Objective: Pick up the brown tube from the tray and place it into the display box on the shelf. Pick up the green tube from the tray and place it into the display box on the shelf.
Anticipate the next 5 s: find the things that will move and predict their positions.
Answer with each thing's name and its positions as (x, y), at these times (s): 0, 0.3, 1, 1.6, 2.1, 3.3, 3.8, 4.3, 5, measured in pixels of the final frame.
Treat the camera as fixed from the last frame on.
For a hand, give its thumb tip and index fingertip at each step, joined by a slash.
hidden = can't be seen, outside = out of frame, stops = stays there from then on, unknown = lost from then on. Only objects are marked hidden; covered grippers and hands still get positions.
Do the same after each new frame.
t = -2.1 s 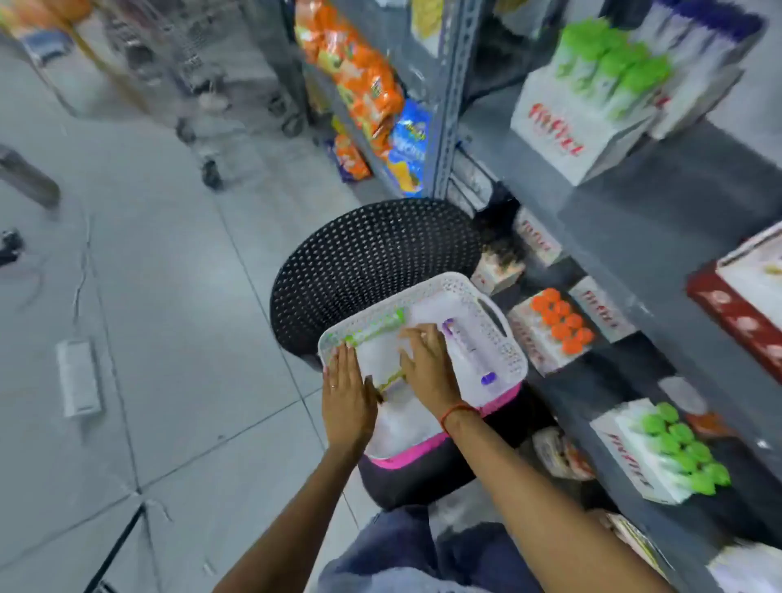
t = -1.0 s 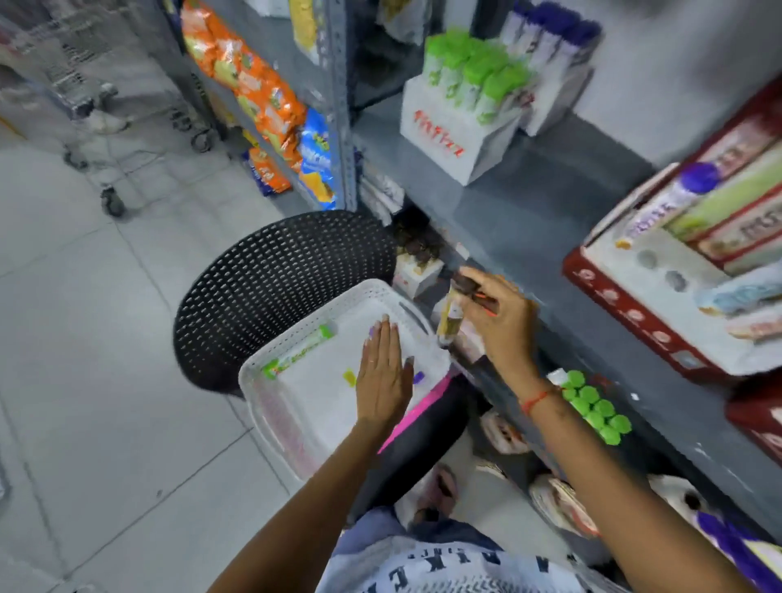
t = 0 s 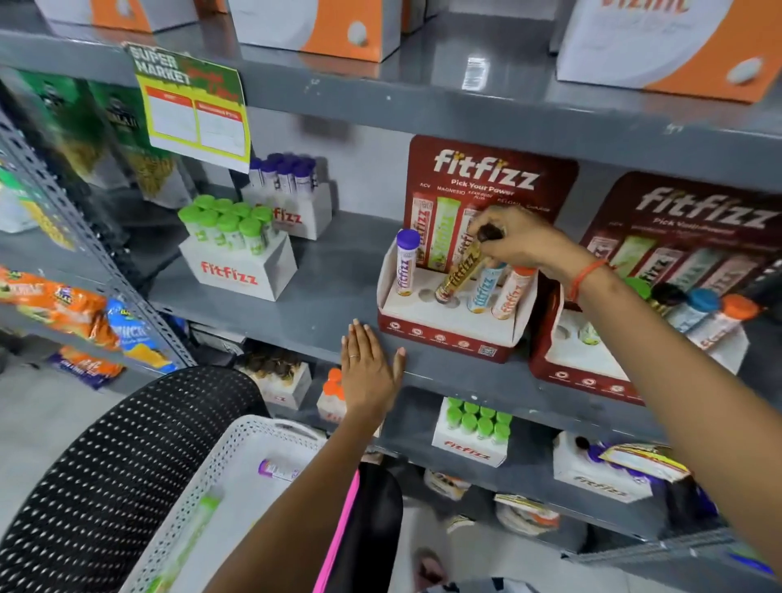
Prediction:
green tube: (186, 542) (186, 542) (186, 542) (186, 542) (173, 557) (208, 574) (279, 451) (401, 339) (436, 263)
left hand: (401, 348)/(363, 323) (402, 348)/(364, 322) (403, 349)/(365, 322) (287, 476)/(245, 464) outside outside (258, 498)/(229, 477) (354, 360)/(333, 331) (379, 351)/(349, 325)
right hand: (479, 249)/(464, 234) (472, 231)/(470, 215) (455, 255)/(469, 240) (289, 429)/(287, 417) (205, 516)/(188, 510) (231, 570)/(231, 548) (290, 442)/(294, 436) (402, 311)/(400, 305) (444, 239)/(439, 225)

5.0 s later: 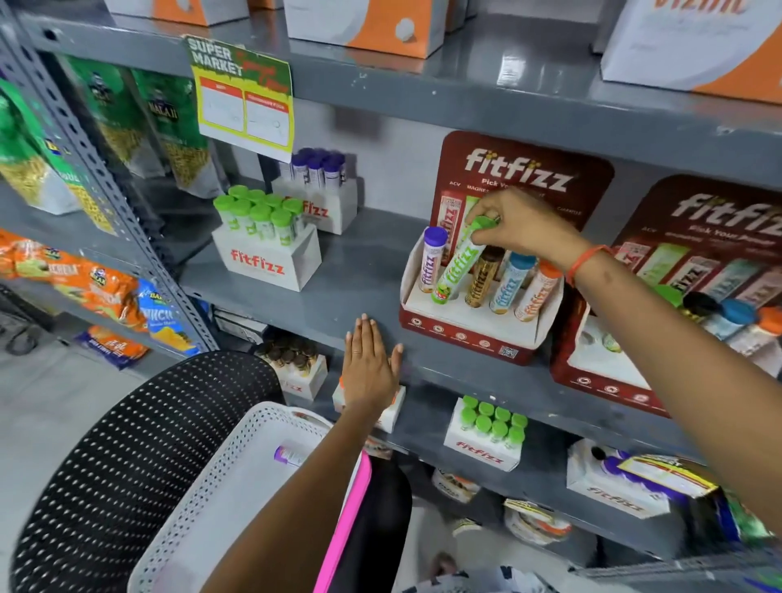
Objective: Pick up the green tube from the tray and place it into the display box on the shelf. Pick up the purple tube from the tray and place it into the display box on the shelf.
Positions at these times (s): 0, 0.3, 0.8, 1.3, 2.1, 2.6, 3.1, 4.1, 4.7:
purple tube: (295, 459) (295, 459) (295, 459) (295, 459) (307, 464) (337, 452) (562, 376) (622, 314) (609, 307)
left hand: (397, 345)/(369, 318) (397, 344)/(367, 316) (397, 344)/(367, 317) (382, 349)/(352, 323) (331, 556)/(314, 537) (326, 542)/(312, 527) (484, 409)/(462, 369) (519, 416)/(505, 374) (519, 420)/(506, 374)
right hand: (471, 237)/(467, 223) (466, 236)/(460, 213) (465, 235)/(459, 215) (418, 263)/(421, 235) (335, 479)/(337, 466) (350, 456)/(362, 451) (587, 367)/(572, 349) (646, 302)/(630, 277) (636, 293)/(618, 277)

